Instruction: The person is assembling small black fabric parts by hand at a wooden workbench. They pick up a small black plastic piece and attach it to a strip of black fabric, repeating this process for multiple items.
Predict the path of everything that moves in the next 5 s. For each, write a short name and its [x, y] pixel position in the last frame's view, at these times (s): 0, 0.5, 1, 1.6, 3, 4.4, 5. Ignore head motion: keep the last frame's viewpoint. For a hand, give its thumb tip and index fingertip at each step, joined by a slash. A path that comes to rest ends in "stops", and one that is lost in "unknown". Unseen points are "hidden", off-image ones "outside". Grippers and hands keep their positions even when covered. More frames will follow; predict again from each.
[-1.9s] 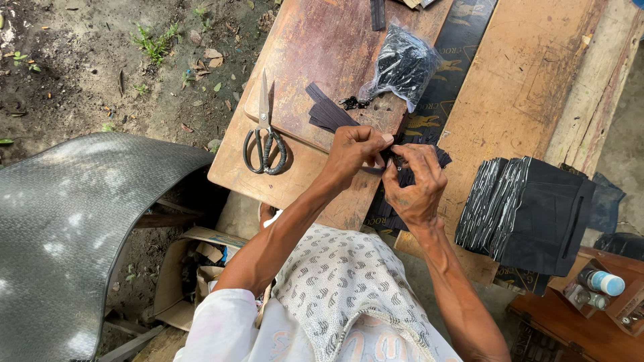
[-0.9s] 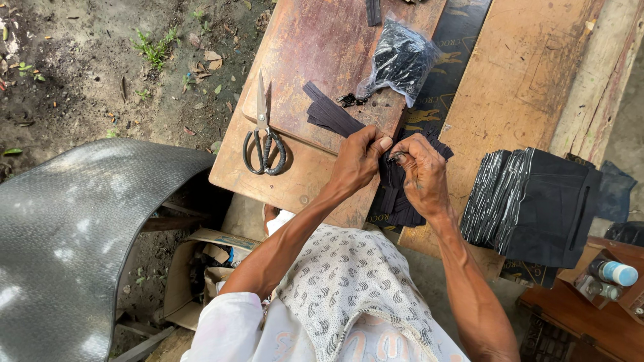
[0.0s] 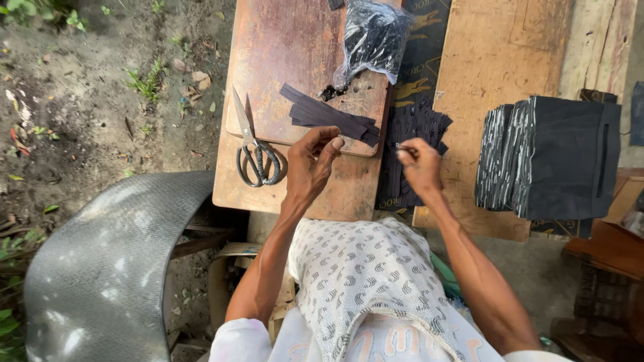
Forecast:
black zipper strip: hidden [330, 114] [332, 131] [348, 172] [310, 159] [354, 180] [355, 185]
small black zipper slider: hidden hidden hidden hidden [331, 87] [367, 148] [368, 156]
left hand: [341, 142]/[338, 132] [328, 143]/[327, 137] [351, 152]/[347, 145] [346, 150]/[342, 140] [310, 157]/[304, 160] [355, 154]/[359, 162] [360, 157]/[362, 165]
right hand: [401, 152]/[401, 147] [364, 134]/[355, 124] [357, 140]/[356, 125] [358, 149]/[358, 144] [338, 88]/[334, 82] [374, 149]/[370, 137] [373, 158]/[369, 148]

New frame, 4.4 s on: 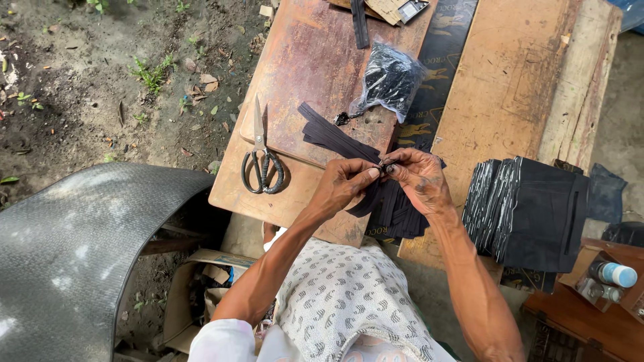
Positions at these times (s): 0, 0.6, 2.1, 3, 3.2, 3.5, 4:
right hand: [395, 170]/[392, 159] [393, 177]/[391, 168] stops

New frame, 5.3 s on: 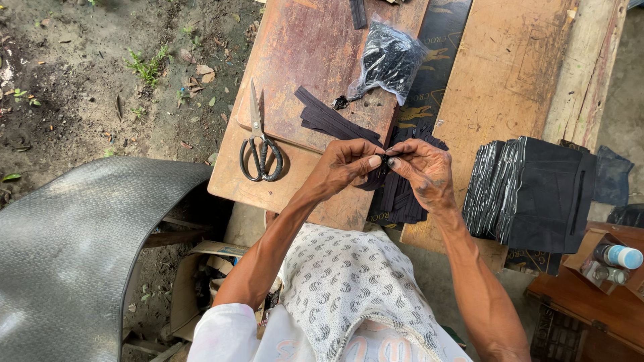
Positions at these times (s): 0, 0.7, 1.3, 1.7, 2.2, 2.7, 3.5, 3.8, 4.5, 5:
black zipper strip: [376, 178] [380, 180] [384, 175] [388, 178] [387, 178] [386, 176] [383, 161] [379, 165] [375, 168] [383, 161]
small black zipper slider: [386, 159] [392, 160] [396, 161] [403, 159] [399, 162] [398, 160] hidden hidden hidden hidden
left hand: [378, 160]/[382, 160] [385, 156]/[381, 160] [388, 157]/[384, 161] [391, 158]/[392, 158] [387, 159]/[388, 161] [385, 157]/[386, 158] [382, 136]/[373, 149] [382, 136]/[369, 150] [377, 130]/[372, 149] [388, 164]/[378, 155]
right hand: [392, 163]/[392, 152] [392, 162]/[397, 154] [397, 158]/[400, 155] [404, 159]/[409, 150] [401, 160]/[403, 157] [398, 158]/[404, 153] [380, 160]/[392, 150] [391, 155]/[392, 148] [388, 153]/[388, 154] [396, 154]/[398, 149]

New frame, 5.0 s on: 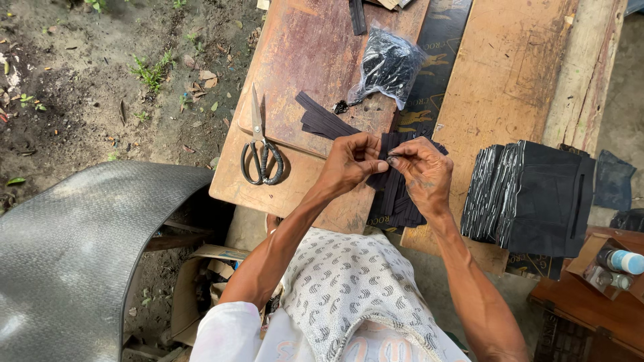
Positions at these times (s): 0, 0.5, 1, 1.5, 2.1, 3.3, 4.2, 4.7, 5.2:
black zipper strip: [383, 163] [381, 174] [378, 184] [378, 183] [381, 167] [381, 168] [381, 175] [383, 176] [387, 176]
left hand: [388, 165]/[379, 157] [391, 158]/[389, 160] [390, 154]/[392, 160] [388, 153]/[389, 160] [380, 144]/[379, 155] [383, 153]/[383, 157] [382, 154]/[379, 164] [384, 155]/[385, 157] [389, 157]/[387, 160]
right hand: [396, 156]/[398, 151] [410, 149]/[410, 141] [407, 153]/[406, 143] [400, 152]/[399, 145] [393, 152]/[397, 130] [397, 161]/[401, 140] [396, 160]/[395, 147] [400, 162]/[401, 148] [399, 160]/[404, 152]

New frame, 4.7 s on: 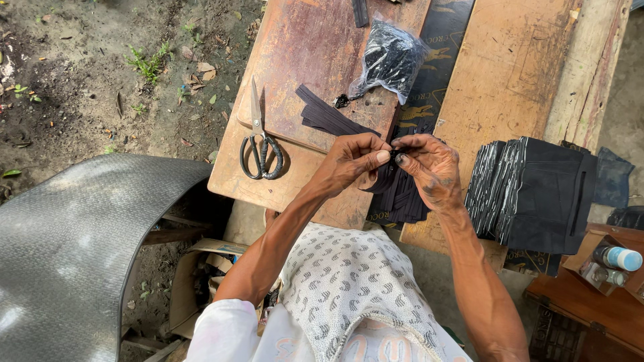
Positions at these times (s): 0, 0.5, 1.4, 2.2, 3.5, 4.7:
left hand: [386, 154]/[386, 157] [391, 156]/[389, 159] [391, 155]/[393, 157] [389, 148]/[395, 152] [377, 132]/[369, 145] [362, 146]/[360, 136]
right hand: [402, 161]/[403, 147] [401, 160]/[406, 151] [406, 157]/[416, 144] [405, 154]/[423, 142] [390, 152]/[388, 154] [384, 149]/[390, 142]

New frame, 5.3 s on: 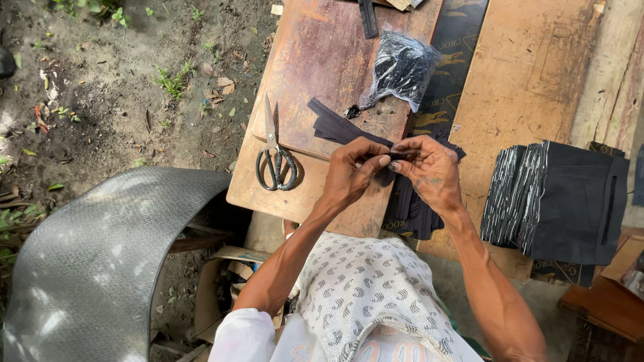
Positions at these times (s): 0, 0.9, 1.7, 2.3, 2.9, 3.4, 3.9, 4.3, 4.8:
black zipper strip: [386, 169] [384, 175] [354, 177] [355, 180] [388, 167] [396, 180] [394, 182] [394, 180] [401, 161]
small black zipper slider: hidden hidden hidden hidden [412, 135] [417, 148] [417, 150] [415, 149] [406, 139]
left hand: [386, 159]/[387, 154] [389, 151]/[385, 151] [357, 170]/[353, 176] [355, 171]/[356, 174] [386, 150]/[388, 151] [407, 151]/[409, 157] [408, 148]/[409, 154] [407, 147]/[407, 155] [399, 138]/[398, 148]
right hand: [394, 164]/[398, 149] [408, 145]/[399, 145] [366, 105]/[359, 104] [370, 116]/[367, 111] [419, 132]/[414, 126] [426, 148]/[423, 138] [422, 150]/[421, 141] [420, 150]/[419, 140] [413, 142]/[415, 122]

